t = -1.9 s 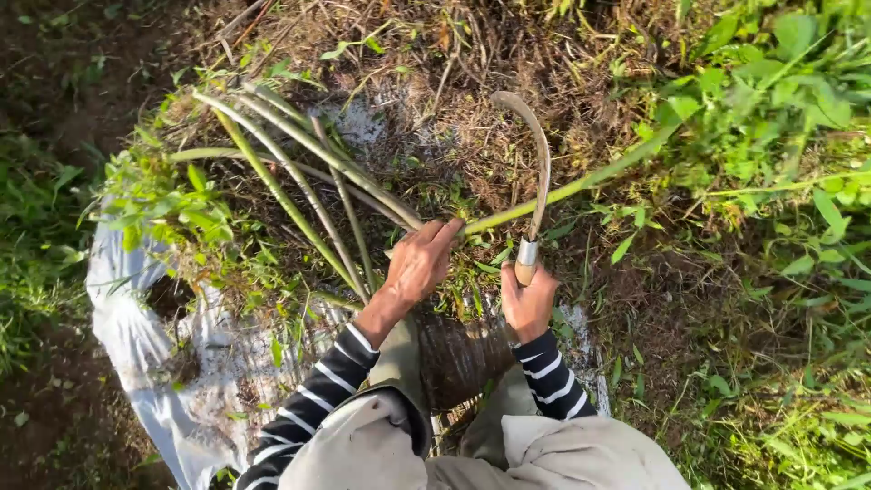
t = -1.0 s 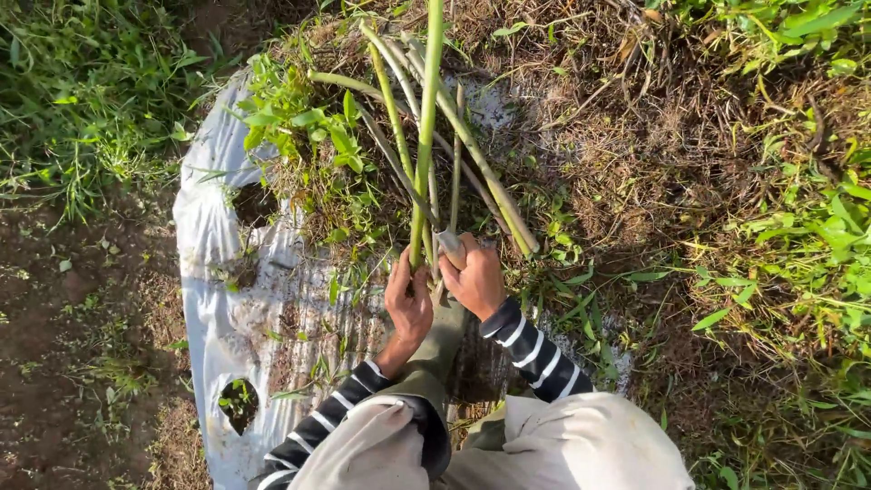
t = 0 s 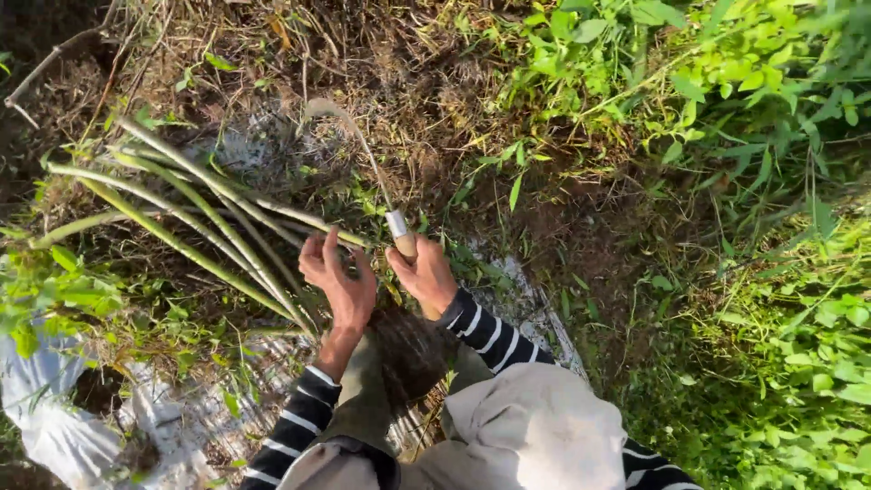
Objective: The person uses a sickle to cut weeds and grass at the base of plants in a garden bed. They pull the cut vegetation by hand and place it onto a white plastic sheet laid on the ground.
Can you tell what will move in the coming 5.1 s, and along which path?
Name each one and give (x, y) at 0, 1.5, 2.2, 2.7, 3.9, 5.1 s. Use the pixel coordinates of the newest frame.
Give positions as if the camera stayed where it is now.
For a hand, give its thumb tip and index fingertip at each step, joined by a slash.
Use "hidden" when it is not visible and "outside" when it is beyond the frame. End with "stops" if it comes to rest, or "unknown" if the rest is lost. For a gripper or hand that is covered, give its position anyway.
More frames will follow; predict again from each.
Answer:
sickle with wooden handle: (385, 197) (606, 238) (557, 222) (568, 249) (561, 218) (567, 187)
bunch of dry grass and weeds: hidden (494, 147) (499, 149) (500, 156) (467, 127) (469, 132)
left hand: (358, 253)/(335, 225) (483, 162)/(488, 158) (479, 161)/(480, 161) (468, 166)/(473, 166) (437, 120)/(437, 115) (489, 176)/(527, 142)
right hand: (391, 251)/(398, 248) (568, 270)/(553, 275) (530, 267)/(526, 275) (540, 292)/(536, 300) (530, 264)/(529, 270) (534, 240)/(543, 236)

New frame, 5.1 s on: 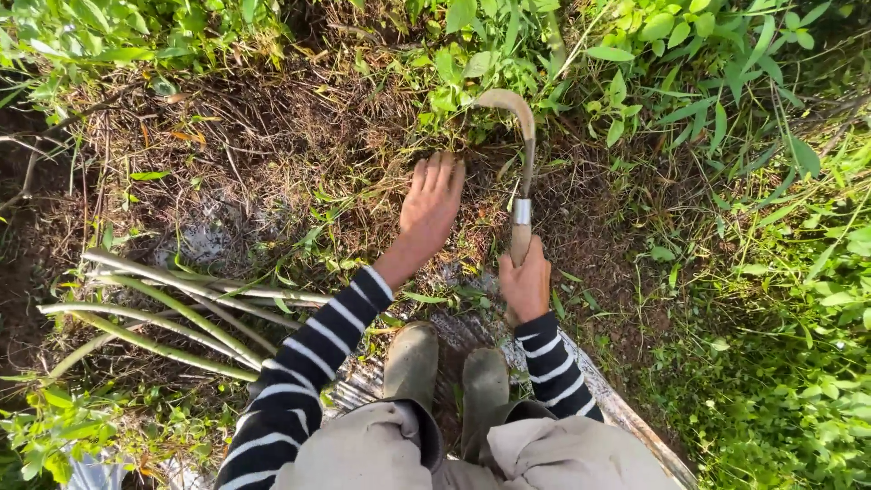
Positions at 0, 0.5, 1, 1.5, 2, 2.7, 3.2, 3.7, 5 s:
sickle with wooden handle: (524, 193) (541, 211) (515, 224) (492, 194) (502, 239) (499, 264) (529, 243) (503, 239) (489, 217)
bunch of dry grass and weeds: (401, 174) (426, 154) (433, 165) (426, 187) (420, 181) (401, 205) (378, 222) (390, 197) (367, 187)
left hand: (435, 211)/(461, 168) (433, 169)/(454, 123) (423, 167)/(432, 166) (402, 189)/(420, 183) (382, 188)/(400, 176) (350, 223)/(362, 203) (436, 219)/(450, 188) (393, 211)/(399, 206) (359, 219)/(369, 209)
right hand: (504, 256)/(514, 248) (514, 273)/(524, 258) (495, 286)/(510, 267) (483, 258)/(491, 241) (493, 301)/(493, 288) (489, 324)/(486, 319) (507, 307)/(507, 301) (491, 302)/(488, 294) (477, 282)/(474, 277)

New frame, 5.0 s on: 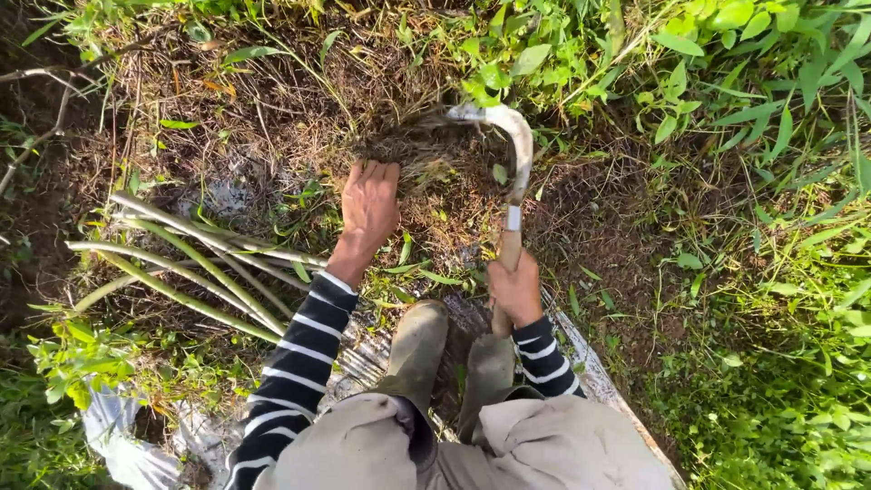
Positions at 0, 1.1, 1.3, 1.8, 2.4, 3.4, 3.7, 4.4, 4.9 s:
sickle with wooden handle: (516, 201) (495, 232) (511, 212) (494, 236) (447, 245) (546, 230) (529, 238) (500, 241) (496, 191)
bunch of dry grass and weeds: (395, 157) (374, 175) (369, 188) (358, 205) (312, 214) (276, 261) stops
clump of dry roots and soil: hidden hidden hidden hidden hidden (406, 142) (398, 158) (388, 164) (377, 189)
left hand: (384, 188)/(394, 180) (391, 209)/(415, 175) (389, 206)/(413, 158) (416, 253)/(400, 210) (320, 251)/(340, 232) (424, 193)/(406, 174) (406, 187)/(402, 181) (373, 192)/(367, 190) (362, 232)/(367, 225)
right hand: (495, 266)/(492, 261) (487, 295)/(492, 273) (493, 277)/(497, 259) (491, 298)/(490, 291) (461, 305)/(465, 284) (515, 295)/(524, 281) (507, 300)/(508, 293) (485, 311)/(485, 309) (478, 262)/(479, 249)

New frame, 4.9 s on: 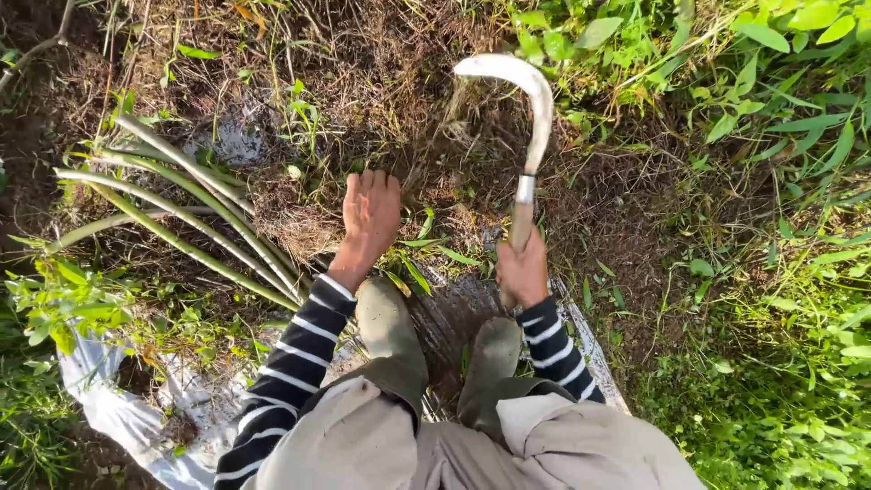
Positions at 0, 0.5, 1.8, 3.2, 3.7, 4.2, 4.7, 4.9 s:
sickle with wooden handle: (529, 173) (492, 146) (492, 167) (489, 204) (515, 197) (522, 187) (496, 181) (496, 187)
clump of dry roots and soil: (406, 157) (404, 117) (393, 91) (392, 116) (404, 119) (409, 109) (412, 120) (411, 124)
left hand: (384, 201)/(389, 193) (413, 188)/(405, 143) (401, 120)/(400, 119) (391, 155)/(391, 155) (398, 175)/(395, 158) (408, 155)/(406, 124) (403, 149)/(410, 141) (400, 153)/(410, 146)
right hand: (501, 245)/(503, 232) (486, 223)/(491, 207) (481, 243)/(480, 215) (484, 283)/(490, 262) (496, 266)/(502, 254) (507, 263)/(513, 252) (491, 246)/(495, 250) (488, 252)/(496, 258)

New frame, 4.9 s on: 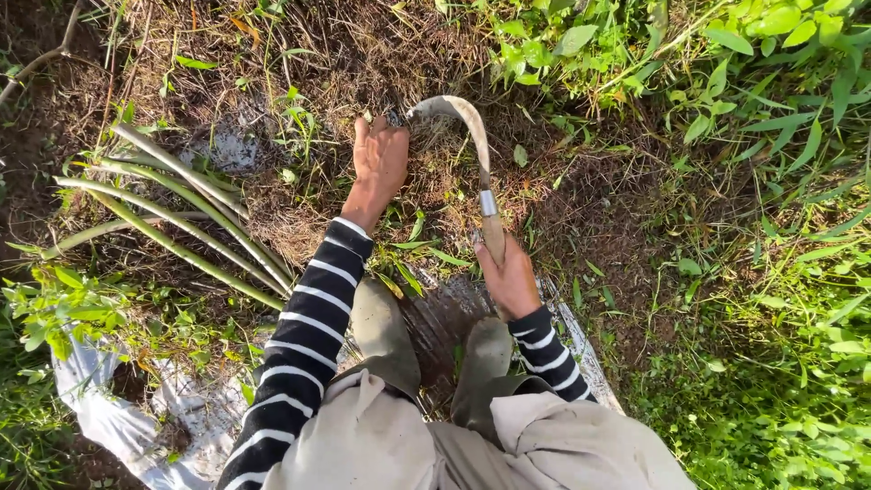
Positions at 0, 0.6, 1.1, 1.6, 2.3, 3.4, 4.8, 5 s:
sickle with wooden handle: (485, 188) (522, 258) (530, 203) (497, 207) (497, 221) (488, 247) (468, 245) (464, 245)
clump of dry roots and soil: (401, 128) (387, 147) (377, 136) (375, 143) (374, 155) (365, 168) (356, 172) (354, 170)
left hand: (391, 155)/(401, 149) (369, 166)/(389, 148) (411, 164)/(411, 153) (403, 170)/(404, 175) (389, 188)/(400, 189) (378, 207)/(379, 213) (335, 195)/(362, 201) (339, 196)/(362, 199)
right hand: (478, 251)/(486, 257) (507, 314)/(518, 319) (508, 262)/(513, 269) (488, 271)/(501, 274) (494, 284)/(497, 291) (478, 307)/(475, 325) (461, 292)/(457, 313) (459, 290)/(455, 313)

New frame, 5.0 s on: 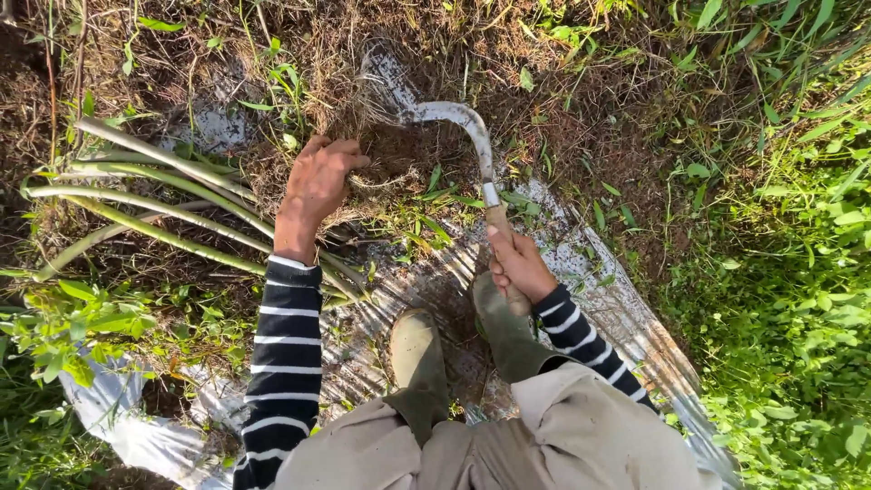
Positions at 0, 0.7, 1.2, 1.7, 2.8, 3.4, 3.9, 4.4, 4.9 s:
sickle with wooden handle: (487, 181) (453, 129) (471, 173) (438, 174) (449, 176) (451, 202) (514, 178) (516, 184) (536, 184)
clump of dry roots and soil: (354, 125) (353, 125) (349, 149) (333, 166) (264, 195) (265, 212) (250, 248) stops
left hand: (346, 153)/(372, 151) (337, 167)/(369, 168) (322, 201)/(358, 194) (294, 221)/(336, 206) (200, 270)/(227, 242) (210, 282)/(222, 250) (382, 185)/(359, 162) (374, 238)/(360, 213) (442, 196)/(417, 158)
right hand: (490, 228)/(491, 253) (458, 182)/(460, 201) (477, 224)/(479, 250) (451, 224)/(456, 249) (442, 253)/(443, 254) (467, 282)/(465, 277) (501, 264)/(504, 259) (503, 270)/(504, 264) (513, 273)/(514, 266)

